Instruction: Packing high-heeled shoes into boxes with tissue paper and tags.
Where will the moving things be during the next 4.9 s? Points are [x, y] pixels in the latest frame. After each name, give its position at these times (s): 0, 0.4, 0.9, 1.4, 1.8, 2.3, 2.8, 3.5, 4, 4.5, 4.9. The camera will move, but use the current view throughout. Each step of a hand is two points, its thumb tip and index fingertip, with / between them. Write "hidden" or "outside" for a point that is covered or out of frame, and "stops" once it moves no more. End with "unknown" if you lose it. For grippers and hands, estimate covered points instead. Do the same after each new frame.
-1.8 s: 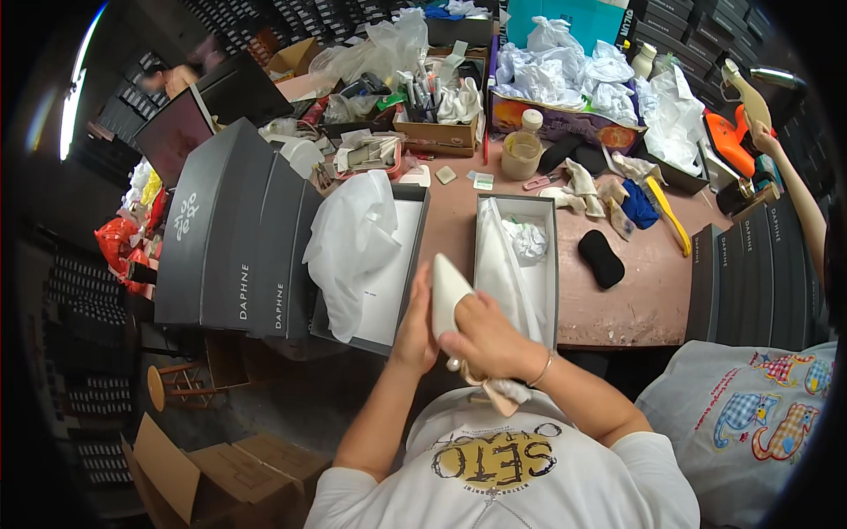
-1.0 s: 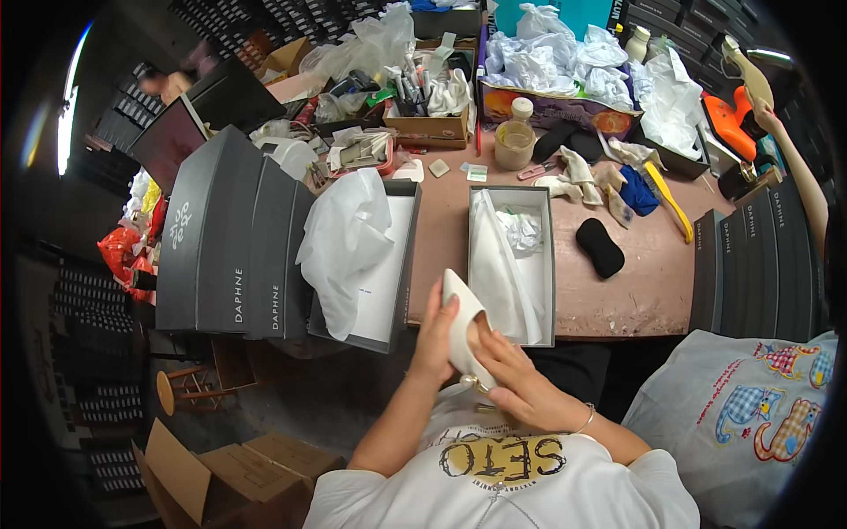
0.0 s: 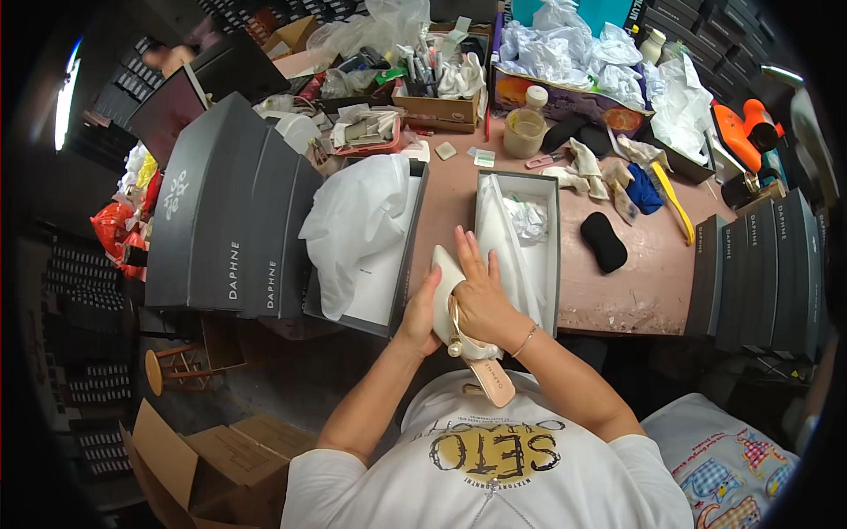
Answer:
white pointed high-heeled shoe: [461, 324] [455, 310] [455, 307] [458, 305] [475, 333] [459, 298] [457, 301] [428, 266] [440, 271] [444, 271] [475, 235]
crumpled paper ball: [525, 220] [525, 220] [525, 220] [525, 220] [532, 210] [469, 301] [468, 288] hidden hidden hidden hidden
left hand: [436, 266]/[456, 257] [427, 250]/[450, 244] [428, 247]/[471, 257] [432, 246]/[467, 249] [459, 323]/[481, 312] [468, 345]/[460, 297] [467, 334]/[461, 297] [427, 274]/[468, 252] [419, 278]/[483, 256] [392, 287]/[458, 270] [469, 277]/[467, 247]
right hand: [450, 297]/[456, 294] [449, 297]/[444, 285] [512, 270]/[495, 263] [521, 257]/[514, 244] [529, 221]/[524, 202] [475, 323]/[462, 291] [472, 297]/[470, 258] [476, 349]/[479, 325] [471, 363]/[476, 345] [495, 344]/[494, 331] [597, 161]/[602, 159]

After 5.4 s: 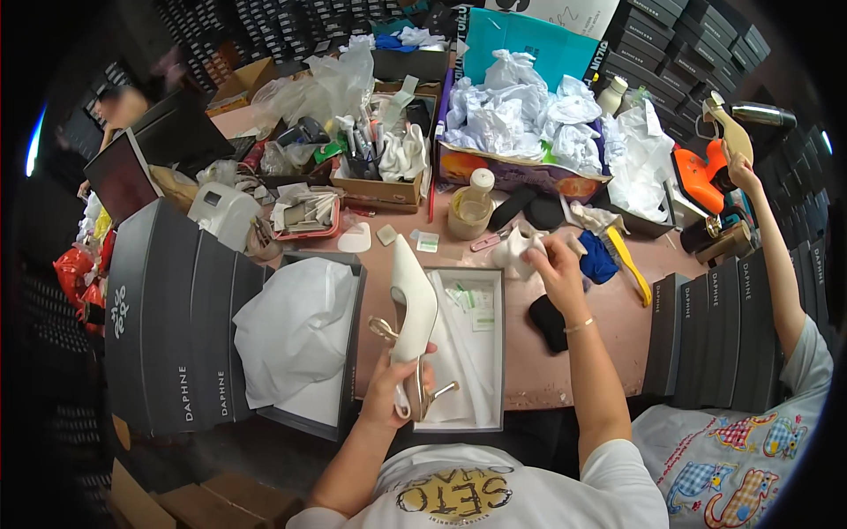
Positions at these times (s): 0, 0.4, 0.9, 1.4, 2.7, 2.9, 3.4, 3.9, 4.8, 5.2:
white pointed high-heeled shoe: [414, 324] [405, 349] [398, 373] [388, 373] [379, 373] [385, 375] [379, 377] [392, 375] [385, 373] [382, 357]
white wiping cloth: [520, 253] [455, 433] [402, 436] [396, 420] [394, 418] [398, 440] [390, 427] [428, 456] [414, 449] [487, 384]
left hand: [410, 365]/[418, 339] [373, 369]/[427, 366] [370, 387]/[422, 388] [362, 386]/[413, 384] [358, 390]/[403, 389] [364, 394]/[406, 394] [360, 394]/[399, 387] [367, 398]/[413, 392] [362, 393]/[410, 393] [358, 375]/[413, 382]
right hand: [531, 252]/[529, 252] [454, 427]/[457, 406] [424, 453]/[406, 433] [417, 441]/[398, 419] [414, 440]/[398, 426] [420, 452]/[402, 438] [413, 449]/[395, 438] [410, 429]/[413, 419] [413, 441]/[406, 434] [499, 327]/[493, 327]

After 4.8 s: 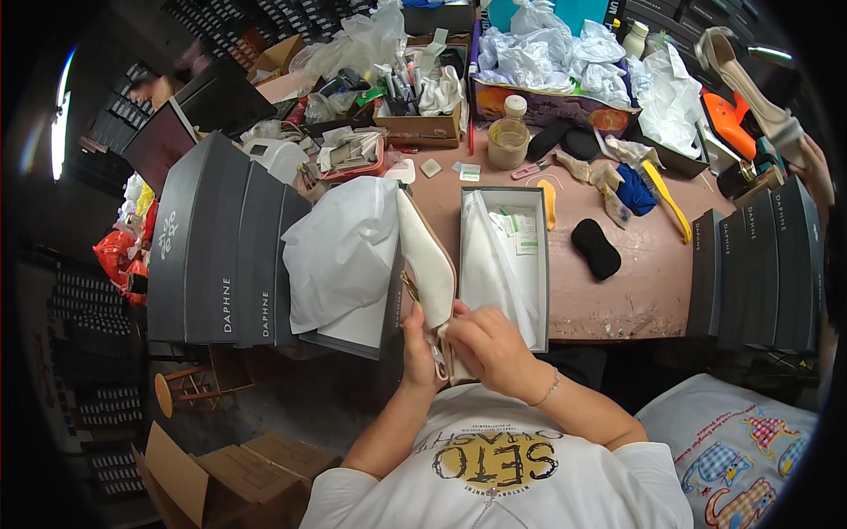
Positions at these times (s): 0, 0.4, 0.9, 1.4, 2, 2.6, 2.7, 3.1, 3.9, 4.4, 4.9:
white pointed high-heeled shoe: [430, 280] [428, 265] [452, 255] [443, 247] [433, 257] [442, 265] [443, 267] [434, 274] [424, 274] [418, 275] [409, 274]
white wiping cloth: [457, 360] [532, 285] [519, 118] [529, 109] [516, 110] [462, 340] [457, 339] [462, 358] [457, 361] [462, 325] [514, 382]
left hand: [407, 300]/[456, 303] [403, 282]/[458, 293] [425, 275]/[472, 289] [416, 266]/[468, 279] [407, 270]/[461, 284] [412, 283]/[462, 289] [412, 288]/[464, 293] [408, 294]/[461, 298] [396, 297]/[450, 294] [391, 298]/[442, 295] [389, 283]/[435, 274]
right hand: [456, 352]/[450, 339] [541, 224]/[536, 226] [526, 105]/[526, 98] [531, 115]/[541, 97] [515, 117]/[516, 97] [467, 328]/[450, 315] [463, 331]/[447, 318] [456, 341]/[444, 330] [450, 343]/[438, 330] [452, 377]/[433, 368] [501, 365]/[492, 356]

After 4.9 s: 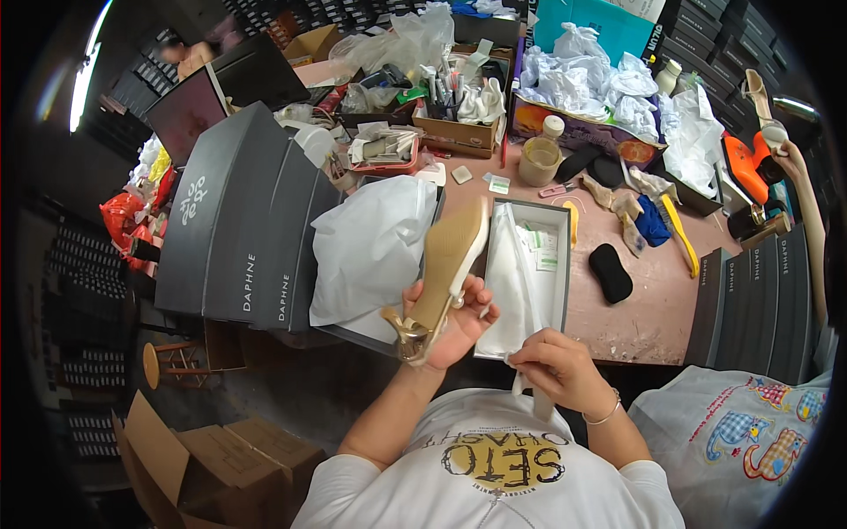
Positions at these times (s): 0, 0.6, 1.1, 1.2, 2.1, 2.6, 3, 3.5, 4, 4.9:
white pointed high-heeled shoe: [443, 275] [455, 292] [459, 295] [460, 295] [461, 294] [462, 295] [462, 295] [449, 294] [462, 299] [464, 299]
white wiping cloth: [532, 390] [464, 349] [452, 351] [455, 342] [456, 341] [451, 361] [452, 337] [459, 330] [458, 355] [457, 371]
left hand: [422, 282]/[470, 278] [427, 303]/[461, 296] [432, 314]/[465, 304] [432, 314]/[463, 303] [428, 320]/[463, 305] [425, 322]/[462, 313] [427, 318]/[460, 312] [418, 315]/[461, 309] [424, 323]/[462, 318] [422, 326]/[462, 323]
right hand: [520, 373]/[514, 363] [471, 343]/[463, 329] [464, 346]/[454, 330] [465, 342]/[455, 326] [464, 348]/[456, 333] [464, 356]/[455, 343] [463, 351]/[457, 336] [473, 343]/[465, 323] [469, 359]/[461, 342] [469, 365]/[460, 353]

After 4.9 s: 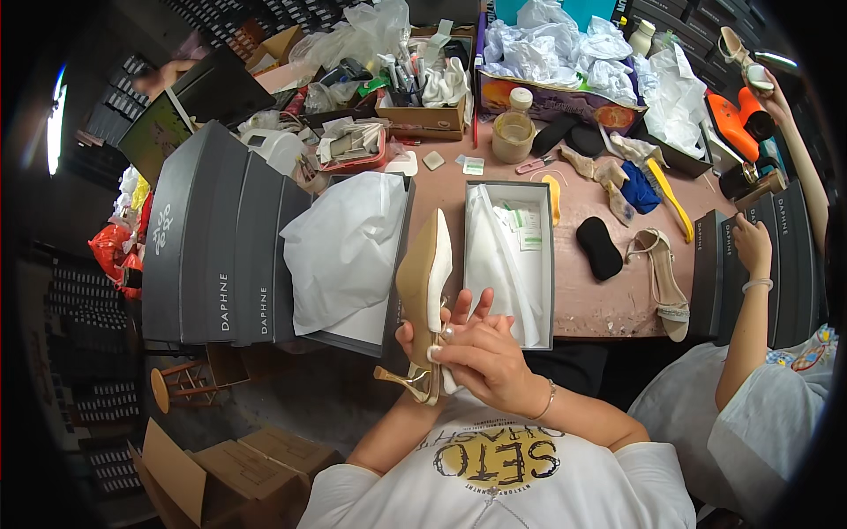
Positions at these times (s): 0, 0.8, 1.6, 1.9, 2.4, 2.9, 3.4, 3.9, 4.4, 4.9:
white pointed high-heeled shoe: [425, 300] [416, 287] [437, 272] [443, 253] [510, 225] stops
white wiping cloth: [442, 368] [440, 379] [489, 350] [530, 343] [540, 303] [560, 188] [562, 179] stops
white tissue shoe bag: [343, 249] [343, 249] [343, 249] [343, 249] [312, 213] [313, 226] stops
white tissue shoe bag: [492, 258] [492, 258] [492, 258] [492, 258] [492, 258] [492, 258] [499, 289] [434, 290] [423, 318] [420, 302]
left hand: [400, 326]/[438, 319] [399, 311]/[434, 302] [445, 266]/[461, 261] [473, 260]/[478, 261] [337, 255]/[313, 219] [484, 322]/[492, 295] [463, 311]/[455, 283] [390, 272]/[399, 253] [305, 283]/[335, 255] [305, 282]/[321, 263]
right hand: [452, 361]/[439, 351] [447, 384]/[430, 370] [496, 353]/[482, 339] [541, 323]/[530, 310] [541, 297]/[535, 284] [569, 169]/[569, 149] [486, 287]/[495, 277] [459, 321]/[460, 312] [467, 348]/[475, 306] [480, 343]/[475, 323]

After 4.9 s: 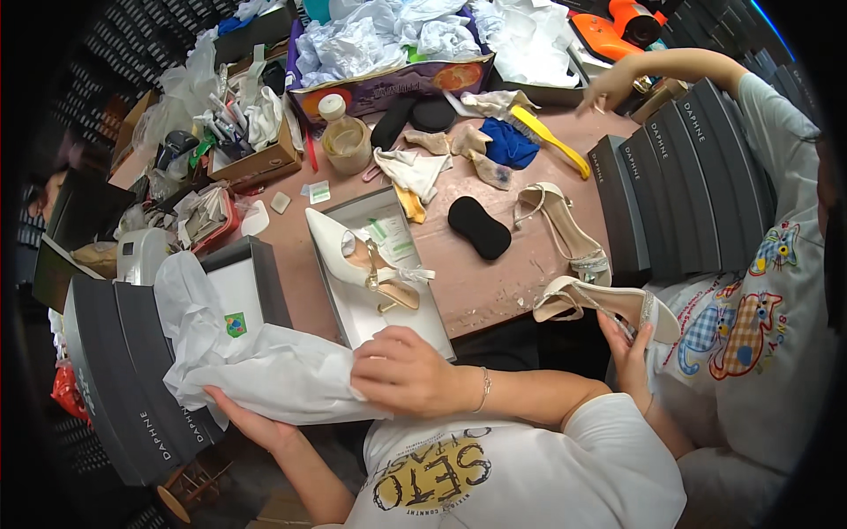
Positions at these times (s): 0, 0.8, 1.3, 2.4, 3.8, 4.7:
white tissue shoe bag: [294, 377] [298, 293] [332, 311] [339, 381] [292, 303] [292, 303]
white pointed high-heeled shoe: hidden hidden hidden hidden [353, 386] [363, 404]
left hand: [202, 388]/[212, 358] [343, 427]/[314, 357] [309, 386]/[309, 356] [259, 383]/[282, 359] [355, 397]/[358, 344] [328, 404]/[377, 352]
right hand: [374, 387]/[355, 377] [356, 379]/[334, 323] [366, 357]/[344, 339] [386, 372]/[365, 336] [398, 364]/[392, 316] [402, 368]/[384, 349]

